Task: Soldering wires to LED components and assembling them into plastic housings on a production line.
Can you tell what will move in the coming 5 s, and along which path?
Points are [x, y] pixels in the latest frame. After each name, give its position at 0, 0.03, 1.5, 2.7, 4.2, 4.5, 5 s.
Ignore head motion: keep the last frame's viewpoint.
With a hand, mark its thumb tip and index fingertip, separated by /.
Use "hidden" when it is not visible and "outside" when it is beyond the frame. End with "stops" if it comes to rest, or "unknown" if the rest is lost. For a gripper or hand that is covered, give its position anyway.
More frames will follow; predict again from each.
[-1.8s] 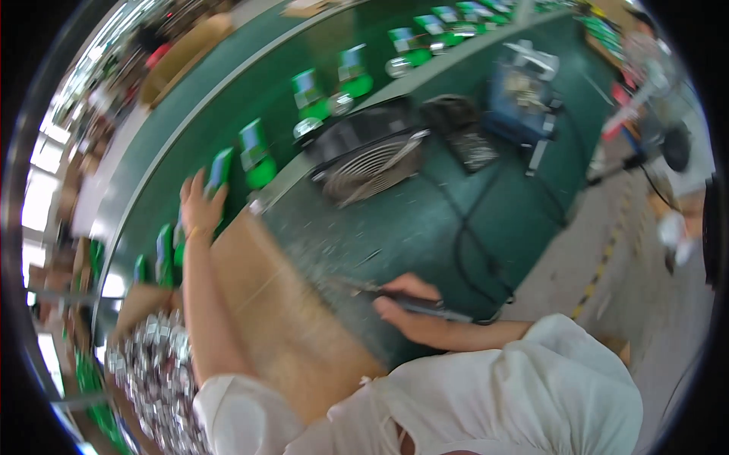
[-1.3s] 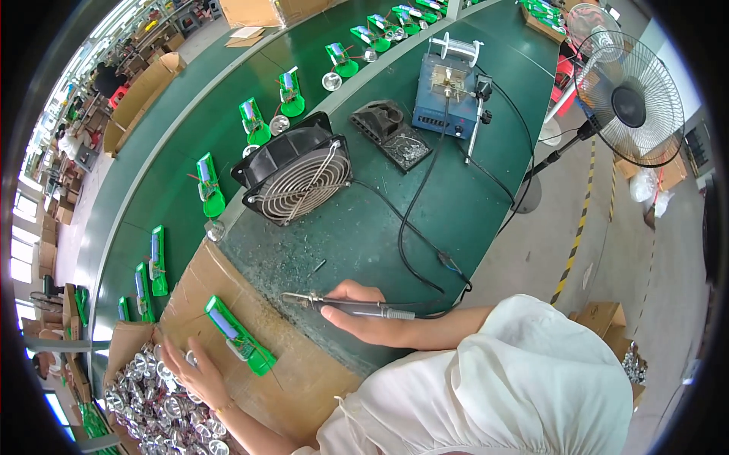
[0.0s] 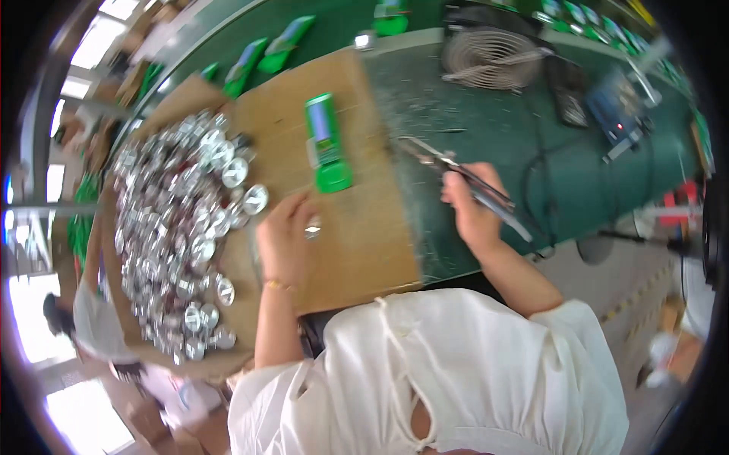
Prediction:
soldering iron with solder feed tube: [475, 188] [477, 189] [421, 172] [424, 177] [485, 189] [461, 185] [461, 180]
green plastic housing with battery: [327, 142] [327, 142] [327, 142] [327, 142] [341, 65] [343, 9] [344, 16]
green plastic housing with battery: [286, 43] [286, 43] [286, 43] [286, 43] [286, 43] [286, 43] [329, 17]
silver LED reflector with wires: [311, 227] [313, 230] [329, 207] [331, 205] [340, 91] [350, 18] [360, 28]
left hand: [303, 206]/[301, 197] [306, 204]/[304, 196] [322, 177]/[323, 186] [332, 175]/[328, 181] [321, 90]/[318, 94] [331, 18]/[325, 23] [317, 40]/[313, 19]
right hand: [447, 173]/[453, 173] [449, 175]/[455, 174] [395, 166]/[406, 163] [401, 172]/[411, 169] [449, 171]/[458, 168] [435, 170]/[446, 170] [436, 164]/[445, 164]

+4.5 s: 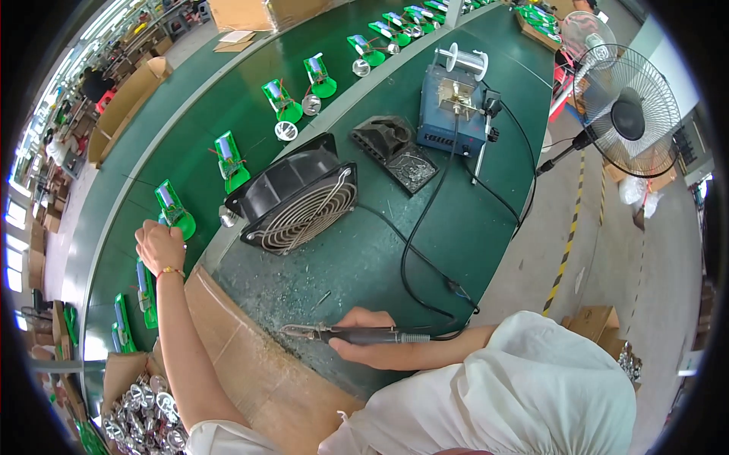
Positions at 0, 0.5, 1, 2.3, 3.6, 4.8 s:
soldering iron with solder feed tube: [362, 334] [360, 331] [371, 320] [385, 379] [361, 381] [360, 385]
green plastic housing with battery: [174, 209] [233, 163] stops
green plastic housing with battery: [146, 290] [167, 235] [216, 335] [270, 390] stops
silver LED reflector with wires: [179, 245] [194, 253] stops
silver LED reflector with wires: [219, 429] [219, 429] [219, 429] [302, 448] hidden hidden
left hand: [170, 228]/[169, 234] [174, 253]/[159, 233] [235, 343]/[200, 327] [278, 414]/[281, 413] [283, 402]/[287, 407] [294, 403]/[293, 404]
right hand: [333, 341]/[342, 331] [331, 336]/[338, 327] [336, 329]/[341, 320] [362, 385]/[365, 374] [344, 387]/[348, 375] [338, 391]/[345, 382]

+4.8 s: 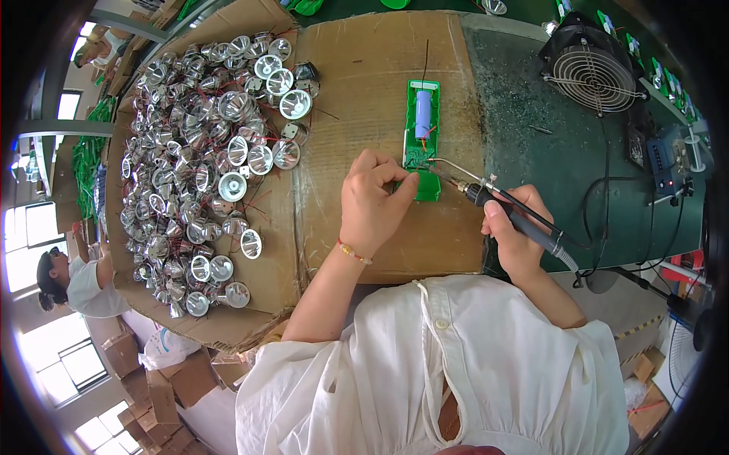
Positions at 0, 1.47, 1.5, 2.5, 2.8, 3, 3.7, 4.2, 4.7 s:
soldering iron with solder feed tube: [511, 216] [540, 214] [542, 214] [556, 194] [561, 206] [528, 219] [506, 203] stops
green plastic housing with battery: [423, 139] outside outside outside stops
silver LED reflector with wires: hidden [509, 12] [508, 12] [538, 8] stops
silver LED reflector with wires: hidden hidden hidden hidden [359, 169] [388, 215] [413, 216] stops
left hand: [412, 177]/[406, 178] outside outside [321, 123]/[317, 101] [354, 135]/[349, 136] [394, 170]/[388, 172] [404, 171]/[396, 176] [404, 170]/[396, 178] [403, 165]/[393, 171]
right hand: [488, 202]/[498, 202] [516, 200]/[527, 196] [517, 201]/[529, 197] [542, 178]/[544, 178] [547, 189]/[549, 187] [510, 207]/[518, 201] [482, 188]/[491, 190] [484, 189]/[491, 190] [490, 193]/[497, 192]

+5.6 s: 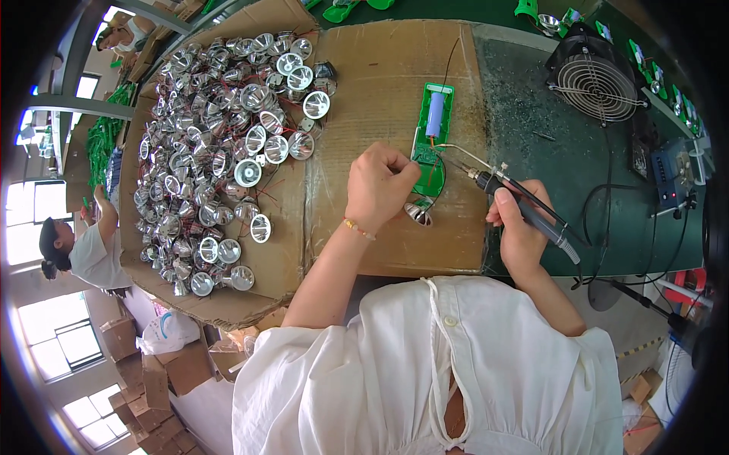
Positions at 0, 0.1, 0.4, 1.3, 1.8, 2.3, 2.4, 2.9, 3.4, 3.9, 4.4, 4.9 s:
soldering iron with solder feed tube: [519, 205] [521, 205] [538, 214] [545, 225] [547, 223] [558, 236] [557, 240] [551, 245] [548, 248] [544, 250] [541, 253] [538, 248]
thin solder wire: hidden hidden hidden hidden hidden hidden hidden hidden hidden [450, 242] [445, 247] [436, 247]
left hand: [411, 167]/[404, 172] [412, 167]/[404, 172] [410, 165]/[403, 172] [409, 164]/[402, 170] [409, 165]/[402, 170] [418, 157]/[409, 153] [444, 185]/[438, 182] [453, 225]/[454, 226] [445, 232]/[446, 232] [438, 240]/[438, 239] [435, 246]/[431, 246] [418, 245]/[418, 244]
right hand: [500, 189]/[506, 190] [501, 190]/[508, 191] [521, 197]/[525, 198] [527, 210]/[534, 209] [530, 208]/[536, 208] [563, 222]/[556, 224] [565, 224]/[555, 227] [557, 234]/[556, 238] [552, 236]/[551, 240] [547, 238]/[545, 244] [545, 237]/[540, 245] [539, 238]/[540, 241]

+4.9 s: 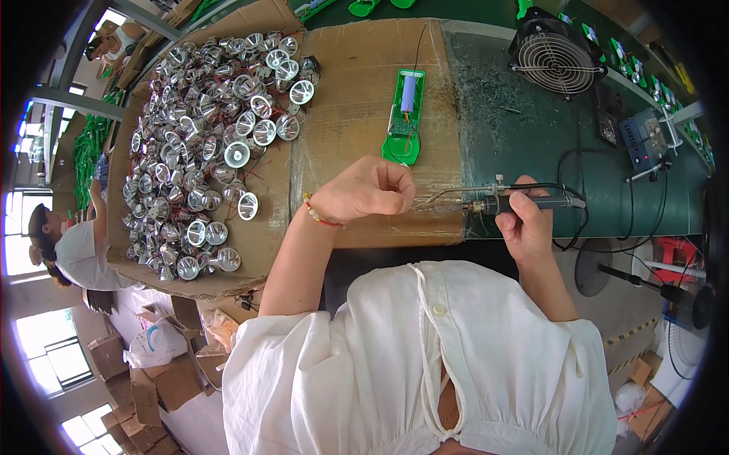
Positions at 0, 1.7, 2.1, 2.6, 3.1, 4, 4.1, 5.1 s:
soldering iron with solder feed tube: [516, 202] [509, 192] [510, 193] [516, 192] [522, 194] [534, 188] [534, 187] [548, 187]
thin solder wire: [418, 206] [402, 216] [398, 218] [398, 220] [403, 219] [408, 208] [409, 208] [407, 180]
left hand: [401, 205]/[400, 205] [371, 219]/[367, 215] [364, 225]/[360, 221] [358, 232]/[355, 225] [356, 232]/[354, 224] [352, 221]/[349, 214] [352, 218]/[350, 211] [346, 181]/[341, 175]
right hand: [515, 192]/[517, 197] [505, 184]/[503, 188] [505, 185]/[504, 188] [512, 182]/[511, 186] [522, 181]/[522, 189] [535, 173]/[534, 181] [536, 173]/[535, 180] [548, 174]/[549, 182]

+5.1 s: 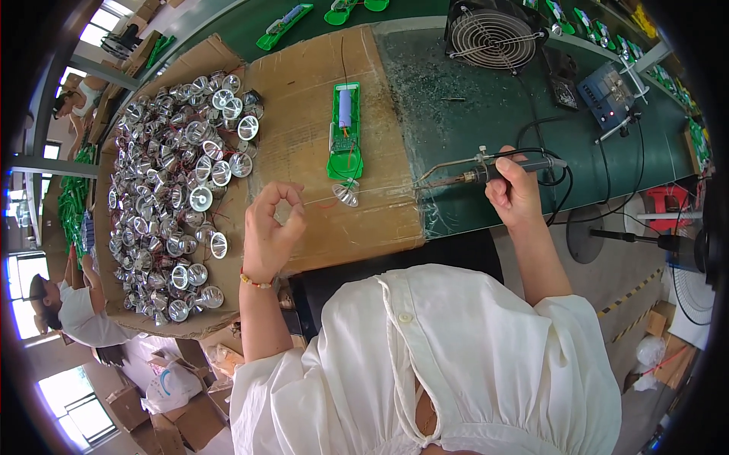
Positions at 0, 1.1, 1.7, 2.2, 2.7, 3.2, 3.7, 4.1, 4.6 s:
soldering iron with solder feed tube: [503, 169] [501, 169] [493, 170] [497, 173] [496, 174] [489, 178] [462, 180] [463, 180] [468, 175]
thin solder wire: [355, 195] [360, 170] [355, 157] [360, 156] [362, 163] [360, 165] [316, 171] [309, 169] [316, 165]
left hand: [298, 208]/[292, 203] [262, 173]/[276, 168] [268, 177]/[277, 173] [309, 164]/[312, 165] [303, 165]/[302, 163] [293, 168]/[291, 163] [260, 167]/[263, 169] [254, 167]/[260, 167] [248, 168]/[253, 166]
right hand: [500, 156]/[504, 163] [496, 156]/[504, 165] [489, 155]/[497, 166] [492, 157]/[500, 172] [492, 160]/[498, 172] [484, 163]/[489, 173] [452, 171]/[454, 179] [448, 171]/[447, 180] [456, 167]/[459, 177]

